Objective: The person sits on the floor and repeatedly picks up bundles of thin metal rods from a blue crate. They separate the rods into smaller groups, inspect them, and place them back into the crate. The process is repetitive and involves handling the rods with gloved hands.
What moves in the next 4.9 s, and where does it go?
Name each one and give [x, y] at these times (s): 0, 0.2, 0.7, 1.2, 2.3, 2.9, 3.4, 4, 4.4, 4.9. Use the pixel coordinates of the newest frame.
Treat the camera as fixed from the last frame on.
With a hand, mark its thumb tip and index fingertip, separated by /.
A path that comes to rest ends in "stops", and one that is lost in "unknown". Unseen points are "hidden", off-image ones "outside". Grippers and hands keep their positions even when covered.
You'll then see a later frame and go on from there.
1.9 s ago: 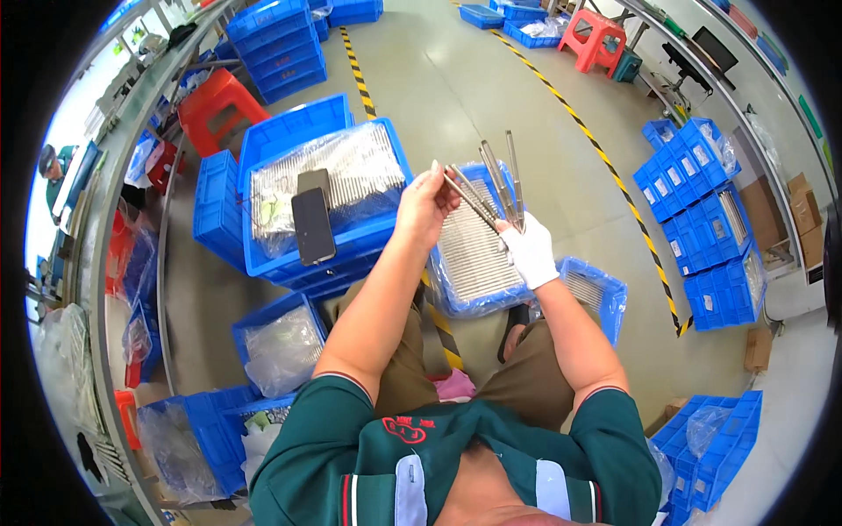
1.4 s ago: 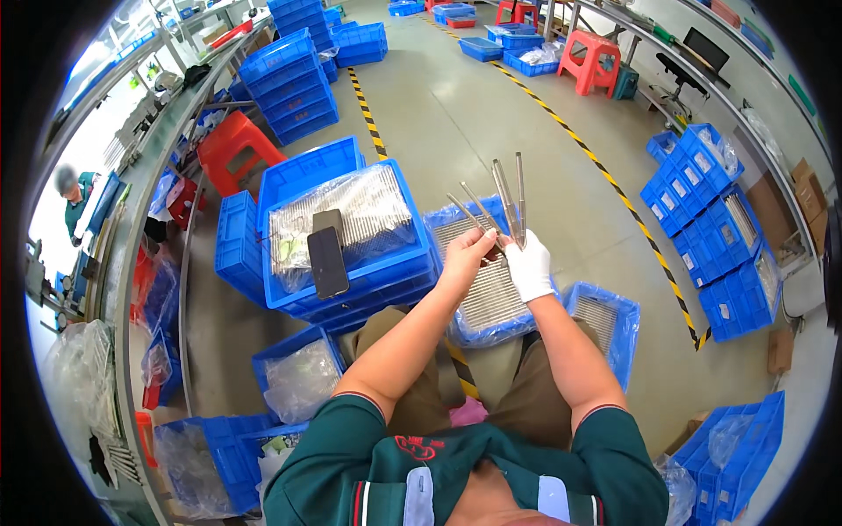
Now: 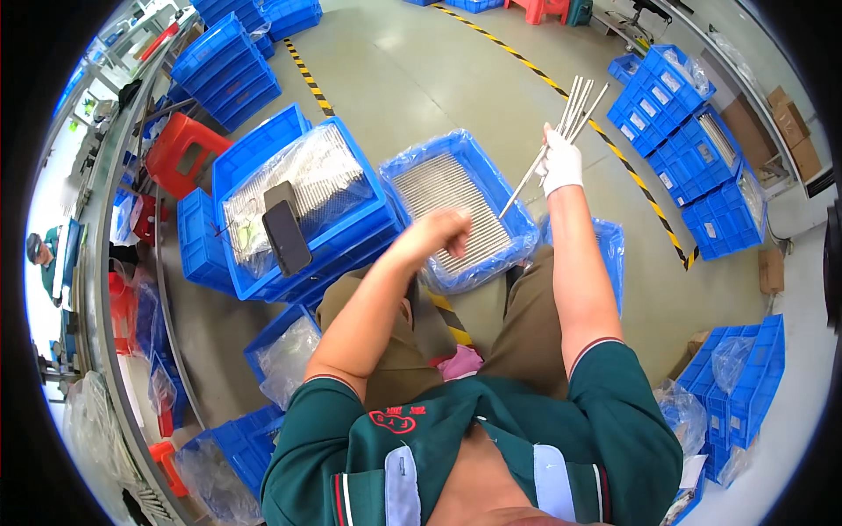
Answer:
bundle of thin metal rods: [571, 118] [510, 128] [456, 146] [452, 160] [530, 124] [453, 180] [461, 163] [454, 171] [454, 177] [455, 170]
left hand: [469, 213]/[469, 235] [458, 185]/[470, 201] [413, 164]/[425, 178] [422, 158]/[441, 164] [497, 224]/[493, 243] [461, 197]/[472, 216] [391, 155]/[408, 162] [432, 162]/[447, 172] [439, 170]/[447, 181] [451, 175]/[455, 185]
right hand: [543, 126]/[544, 138] [487, 150]/[489, 160] [461, 177]/[467, 186] [462, 192]/[466, 195] [505, 135]/[510, 145] [450, 184]/[455, 191] [472, 185]/[472, 191] [465, 188]/[471, 190] [465, 188]/[470, 189] [470, 166]/[473, 172]

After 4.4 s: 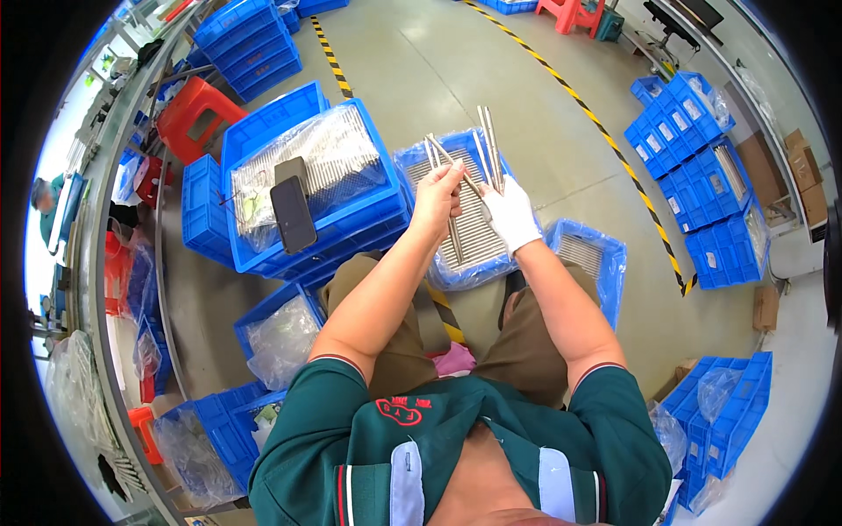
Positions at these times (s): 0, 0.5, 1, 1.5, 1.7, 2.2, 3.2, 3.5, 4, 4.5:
bundle of thin metal rods: [474, 174] [476, 167] [516, 206] [474, 205] [464, 197] [450, 192] [486, 231] [478, 228] [480, 223] [445, 205]
left hand: [460, 165]/[466, 177] [471, 171]/[474, 182] [515, 235]/[504, 250] [474, 184]/[483, 204] [467, 175]/[476, 188] [437, 152]/[453, 162] [509, 218]/[504, 233] [493, 203]/[490, 219] [481, 186]/[485, 205] [441, 158]/[446, 175]
right hand: [483, 186]/[487, 188] [490, 165]/[493, 171] [541, 136]/[541, 143] [476, 176]/[477, 183] [475, 170]/[474, 179] [482, 191]/[483, 196] [509, 149]/[510, 163] [555, 136]/[554, 152] [488, 165]/[488, 181] [489, 179]/[492, 190]

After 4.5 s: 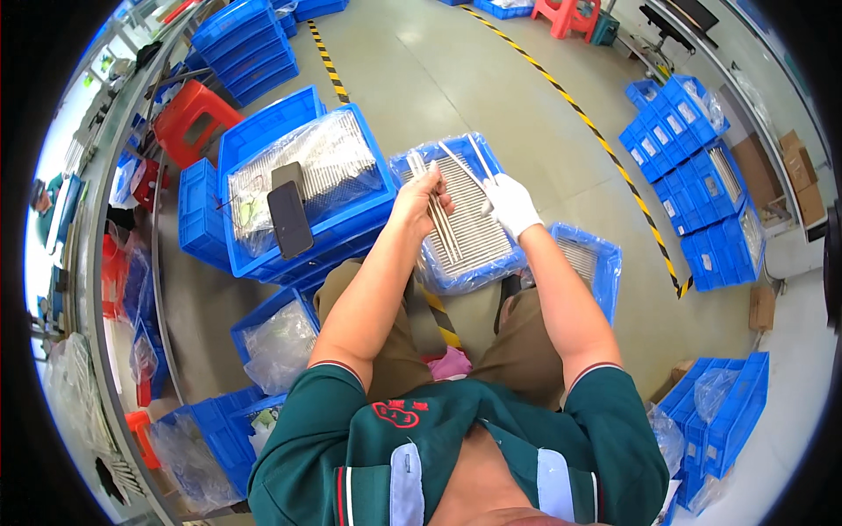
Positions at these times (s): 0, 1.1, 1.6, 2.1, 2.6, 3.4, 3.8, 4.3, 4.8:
bundle of thin metal rods: [439, 210] [426, 199] [440, 199] [444, 194] [442, 200] [463, 219] [475, 244] [459, 222] [412, 193]
left hand: [435, 164]/[440, 181] [415, 153]/[440, 162] [448, 166]/[461, 170] [453, 172]/[459, 183] [446, 170]/[456, 180] [480, 195]/[482, 212] [494, 217]/[494, 234] [463, 185]/[474, 200] [390, 148]/[405, 155]
right hand: [483, 184]/[486, 195] [489, 200]/[487, 200] [474, 193]/[474, 194] [473, 199]/[476, 201] [466, 199]/[471, 199] [475, 173]/[474, 188] [558, 142]/[553, 151] [467, 179]/[470, 194] [477, 203]/[464, 187]

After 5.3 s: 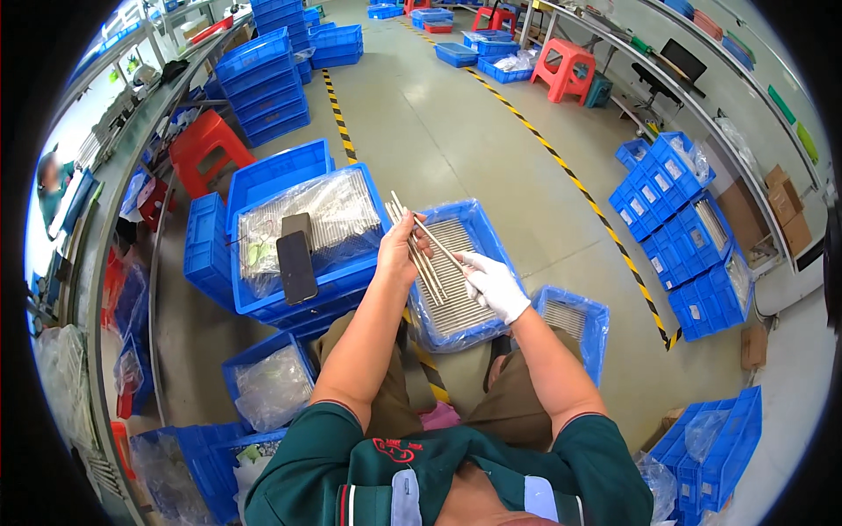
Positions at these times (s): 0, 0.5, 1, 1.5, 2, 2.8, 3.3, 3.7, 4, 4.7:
bundle of thin metal rods: [421, 252] [446, 269] [452, 274] [454, 291] [465, 308] [440, 258] [479, 257] [499, 253] [469, 257] [430, 255]
left hand: [405, 211]/[419, 221] [453, 238]/[462, 246] [465, 247]/[469, 257] [482, 269]/[479, 282] [489, 279]/[486, 296] [443, 228]/[452, 240] [499, 259]/[501, 276] [523, 366]/[517, 352] [514, 350]/[507, 337] [495, 344]/[488, 330]
right hand: [468, 271]/[455, 259] [463, 256]/[461, 238] [473, 242]/[462, 245] [464, 244]/[469, 254] [551, 209]/[544, 216] [470, 249]/[457, 266] [477, 290]/[483, 304] [516, 274]/[527, 268] [489, 267]/[496, 260] [442, 261]/[444, 244]

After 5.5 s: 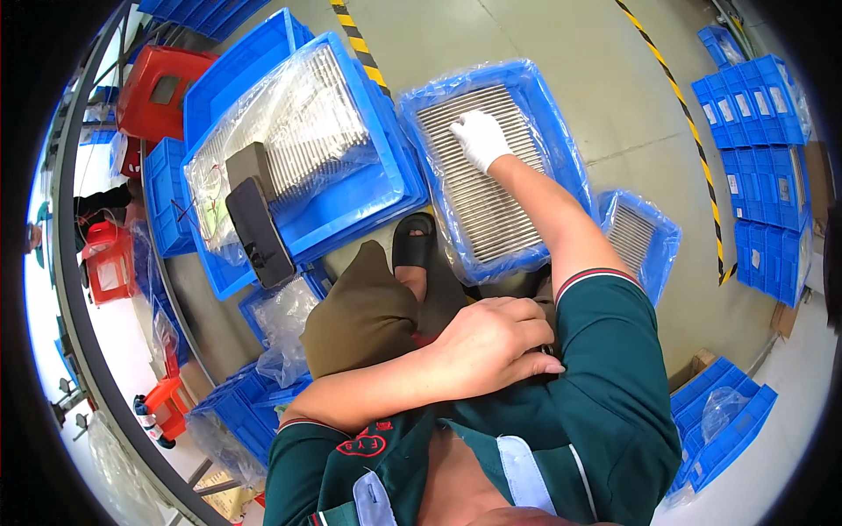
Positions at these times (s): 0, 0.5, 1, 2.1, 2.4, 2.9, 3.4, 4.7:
left hand: [553, 370]/[543, 345] [555, 373]/[546, 348] [562, 371]/[552, 345] [562, 317]/[552, 312] [560, 295]/[554, 292] [555, 293]/[539, 288] [549, 292]/[536, 286] [546, 305]/[532, 297]
right hand: [462, 133]/[460, 133] [510, 100]/[520, 109] [527, 113]/[523, 129] [641, 285]/[645, 278] [632, 280]/[633, 276] [605, 309]/[609, 312] [610, 309]/[611, 310] [603, 314]/[601, 312]

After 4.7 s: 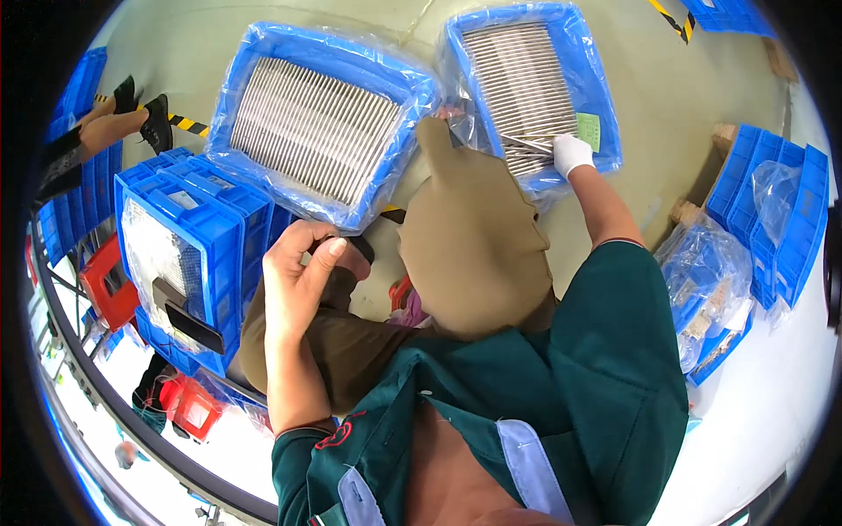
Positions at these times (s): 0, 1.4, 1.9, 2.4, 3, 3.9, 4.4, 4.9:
bundle of thin metal rods: [531, 145] [530, 137] [548, 137] [563, 114] [134, 148] [147, 180] [156, 159] [135, 112]
left hand: [341, 240]/[335, 238] [341, 241]/[336, 237] [340, 248]/[331, 238] [246, 221]/[268, 207] [122, 260]/[135, 239] [152, 238]/[172, 218] [177, 215]/[203, 207] [234, 231]/[260, 232]
right hand: [563, 147]/[560, 147] [560, 143]/[560, 144] [553, 153]/[557, 144] [558, 141]/[559, 154] [203, 193]/[220, 188] [212, 196]/[221, 166] [216, 187]/[225, 169] [183, 157]/[199, 165]

